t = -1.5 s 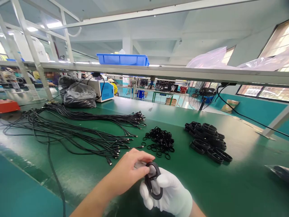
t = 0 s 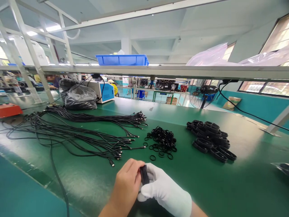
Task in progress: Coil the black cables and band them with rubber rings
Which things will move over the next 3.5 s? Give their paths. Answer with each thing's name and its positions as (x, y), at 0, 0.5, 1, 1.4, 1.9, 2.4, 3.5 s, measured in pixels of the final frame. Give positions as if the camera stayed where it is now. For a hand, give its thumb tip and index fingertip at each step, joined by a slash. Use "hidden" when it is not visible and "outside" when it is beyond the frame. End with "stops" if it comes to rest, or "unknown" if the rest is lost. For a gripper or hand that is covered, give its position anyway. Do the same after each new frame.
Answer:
black cable: (144, 175) (144, 174) (145, 172) (144, 172) (147, 169) (147, 170) (149, 178)
left hand: (137, 171)/(145, 165) (136, 167)/(144, 167) (137, 165)/(145, 162) (136, 165)/(145, 164) (138, 170)/(141, 174) (140, 176)/(143, 183) (142, 171)/(149, 161)
right hand: (140, 197)/(138, 174) (140, 195)/(136, 171) (141, 192)/(139, 169) (140, 193)/(137, 168) (143, 186)/(142, 164) (142, 186)/(143, 171) (154, 174)/(133, 181)

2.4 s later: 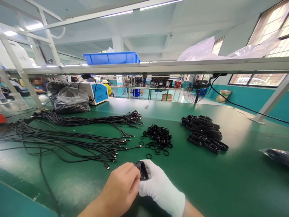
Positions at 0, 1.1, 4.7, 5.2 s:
black cable: (142, 171) (143, 179) hidden hidden
black cable: (41, 164) (41, 164) (50, 187) (77, 178)
left hand: (135, 178)/(138, 185) (136, 173)/(143, 161) (55, 200)/(62, 197) (94, 186)/(96, 185)
right hand: (137, 188)/(138, 172) (148, 175)/(127, 184) unknown

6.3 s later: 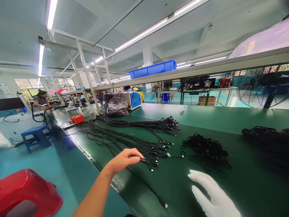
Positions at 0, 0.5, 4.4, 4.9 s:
black cable: (138, 159) (195, 199) (226, 204) (216, 209)
left hand: (139, 158)/(145, 160) (192, 191)/(197, 193) (194, 185)/(199, 197) (197, 204)/(198, 207)
right hand: (193, 186)/(189, 175) (200, 213)/outside (243, 196)/(214, 186) (214, 204)/(195, 197)

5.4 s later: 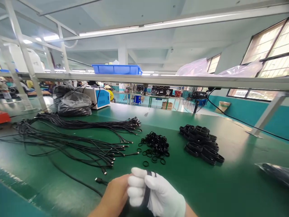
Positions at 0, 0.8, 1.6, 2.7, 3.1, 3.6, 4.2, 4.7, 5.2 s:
black cable: (147, 192) (144, 197) (146, 203) (151, 206) (157, 212) (141, 208) (144, 191) (143, 191) (139, 197)
left hand: (133, 181)/(137, 189) (138, 195)/(135, 189) (142, 189)/(140, 185) unknown

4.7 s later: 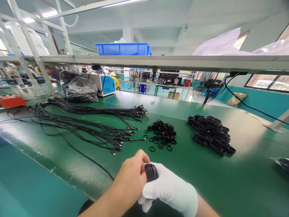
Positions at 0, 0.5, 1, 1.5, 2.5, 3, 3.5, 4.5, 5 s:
black cable: (151, 173) (148, 178) (146, 177) (149, 171) (160, 156) (157, 156) (156, 159) (154, 161) (161, 163)
black rubber ring: (152, 149) (152, 149) (152, 149) (152, 149) (151, 146) (155, 160) (145, 163) (158, 172) (157, 164)
left hand: (146, 169)/(150, 167) (138, 170)/(150, 169) (138, 168)/(150, 169) (143, 165)/(150, 162) (151, 146)/(147, 150) (152, 157)/(148, 163) (139, 167)/(145, 162) (148, 175)/(151, 182) (152, 162)/(151, 162)
right hand: (143, 197)/(139, 191) (138, 202)/(140, 195) (137, 200)/(138, 197) (141, 189)/(139, 185) (151, 160)/(152, 153) (155, 161)/(157, 157) (150, 172)/(146, 153) (155, 179)/(150, 161) (162, 178)/(152, 158)

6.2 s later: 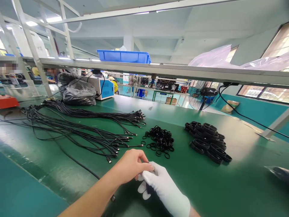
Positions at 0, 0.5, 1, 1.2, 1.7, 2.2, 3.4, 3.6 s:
black cable: (150, 182) (147, 170) (145, 173) (145, 173) (146, 176) (145, 168) hidden hidden
left hand: (152, 167)/(147, 166) (148, 172)/(143, 175) (136, 170)/(145, 164) (136, 168)/(145, 166) (139, 165)/(145, 159) (141, 162)/(144, 154) unknown
right hand: (142, 173)/(140, 173) (141, 186)/(140, 168) (141, 191)/(139, 172) (141, 193)/(138, 172) (148, 179)/(137, 168) (141, 179)/(142, 164) (223, 135)/(224, 134) (213, 134)/(212, 128)

